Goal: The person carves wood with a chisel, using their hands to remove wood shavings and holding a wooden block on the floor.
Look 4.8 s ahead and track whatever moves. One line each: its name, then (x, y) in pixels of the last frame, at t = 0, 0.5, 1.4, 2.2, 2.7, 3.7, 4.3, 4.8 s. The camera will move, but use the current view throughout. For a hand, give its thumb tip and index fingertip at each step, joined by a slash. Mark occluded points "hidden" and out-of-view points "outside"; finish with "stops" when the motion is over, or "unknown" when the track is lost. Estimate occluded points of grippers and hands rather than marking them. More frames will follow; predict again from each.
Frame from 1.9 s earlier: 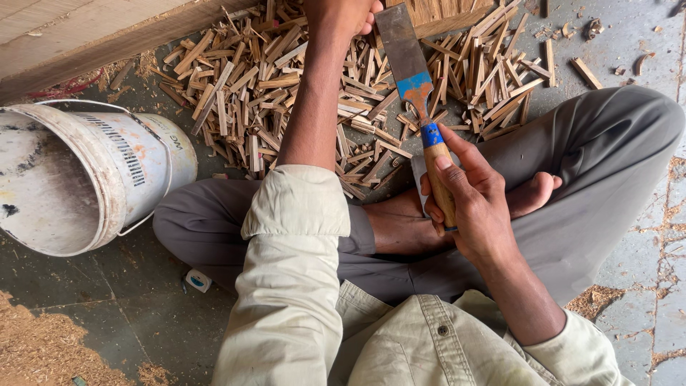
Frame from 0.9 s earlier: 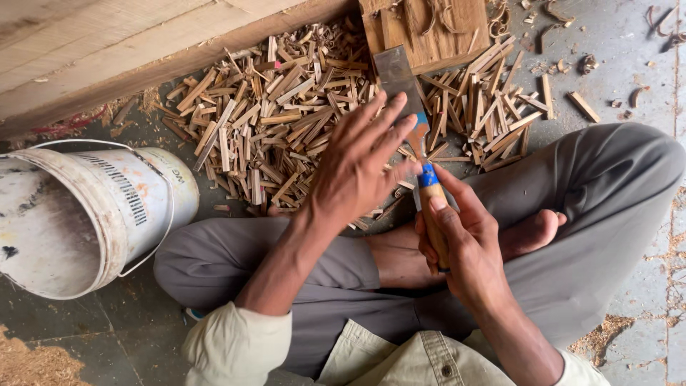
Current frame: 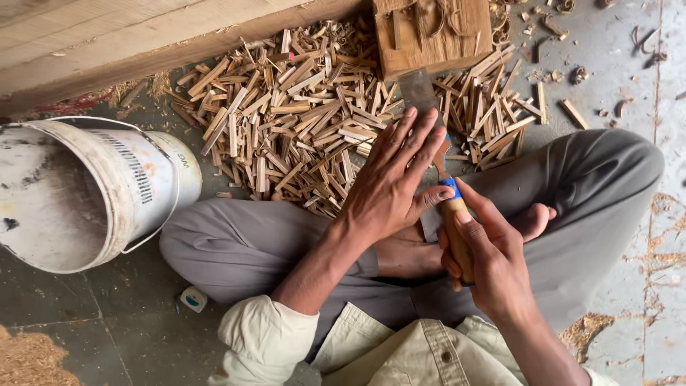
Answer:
wide chisel with wooden handle and blue band: (441, 167) (430, 142) (436, 91) (433, 137) (431, 98) (428, 101) (526, 130) (461, 143)
left hand: (452, 193)/(439, 122) (440, 167)/(426, 97) (442, 107)/(439, 38) (411, 126)/(434, 103) (401, 95)/(431, 79) (402, 93)/(424, 75) (414, 18)/(396, 13) (380, 10)/(379, 12)
right hand: (462, 210)/(453, 177) (449, 184)/(439, 154) (451, 126)/(440, 100) (453, 178)/(443, 144) (450, 145)/(441, 117) (448, 148)/(438, 130) (522, 191)/(528, 148) (487, 195)/(472, 157)

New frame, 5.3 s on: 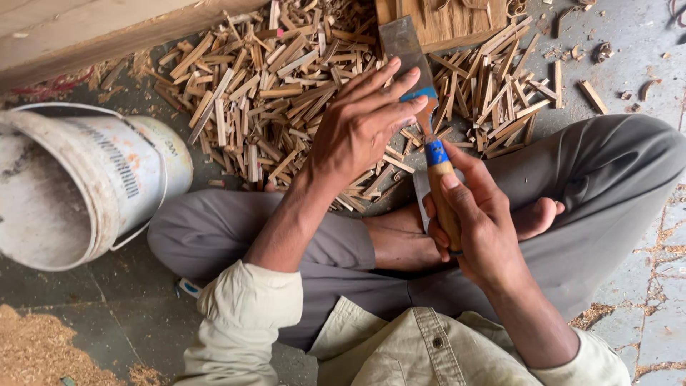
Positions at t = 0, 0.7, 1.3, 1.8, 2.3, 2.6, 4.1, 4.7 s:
wide chisel with wooden handle and blue band: (428, 129) (453, 142) (647, 207) (642, 201) (455, 164) (441, 121) (585, 156) (660, 180)
thin wooden strip: (405, 13) (405, 13) outside (411, 17) (416, 17) hidden hidden (481, 75)
left hand: (407, 116)/(423, 101) (410, 113)/(418, 102) (417, 19)/(417, 10) (408, 44)/(401, 30) (392, 34)/(381, 27) (411, 106)/(430, 87) outside/(402, 3) (469, 96)/(466, 92)
right hand: (450, 177)/(440, 145) (473, 195)/(461, 160) (634, 267)/(646, 228) (628, 258)/(641, 217) (476, 221)/(466, 179) (460, 175)/(449, 142) (581, 242)/(594, 182) (643, 240)/(651, 203)

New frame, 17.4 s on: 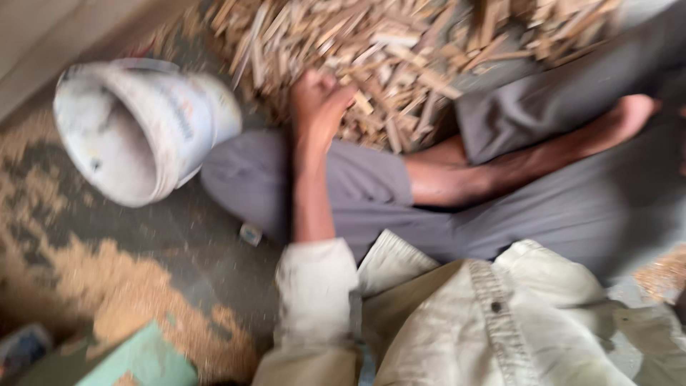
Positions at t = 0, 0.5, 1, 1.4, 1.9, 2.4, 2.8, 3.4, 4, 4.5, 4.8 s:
wide chisel with wooden handle and blue band: hidden outside outside outside outside (548, 55) (488, 53) (472, 46) outside (609, 45) (551, 51)
thin wooden strip: (359, 100) outside outside outside outside outside outside outside outside outside outside
left hand: (354, 84)/(332, 85) outside outside outside outside outside outside (442, 44)/(461, 9) outside outside outside

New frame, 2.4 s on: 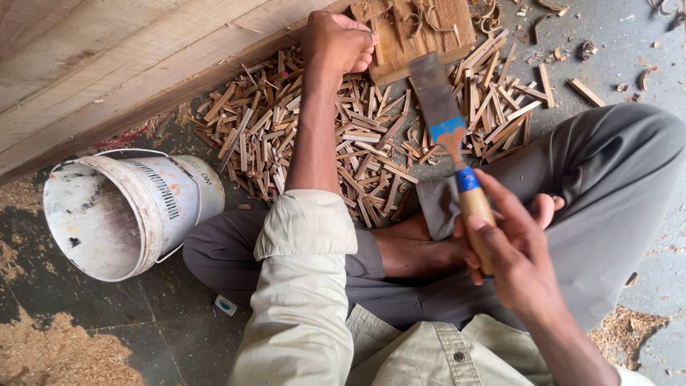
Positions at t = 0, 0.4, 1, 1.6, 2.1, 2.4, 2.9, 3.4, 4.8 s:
wide chisel with wooden handle and blue band: (458, 158) (415, 156) (405, 148) (395, 95) (495, 153) (457, 157) (420, 138) (417, 114) (411, 103)
thin wooden strip: (377, 45) (374, 43) (374, 43) (384, 37) (391, 32) (391, 41) (391, 41) hidden hidden
left hand: (369, 40)/(367, 34) (365, 53)/(360, 54) (385, 143)/(395, 122) (381, 87)/(388, 71) (389, 53)/(390, 56) (371, 41)/(371, 54) (402, 133)/(412, 120) (406, 106)/(416, 98) (395, 96)/(408, 87)
right hand: (475, 221)/(477, 174) (437, 205)/(436, 167) (423, 190)/(423, 159) (407, 133)/(406, 109) (502, 205)/(509, 168) (472, 206)/(471, 170) (436, 181)/(434, 153) (426, 157)/(427, 134) (422, 140)/(418, 120)

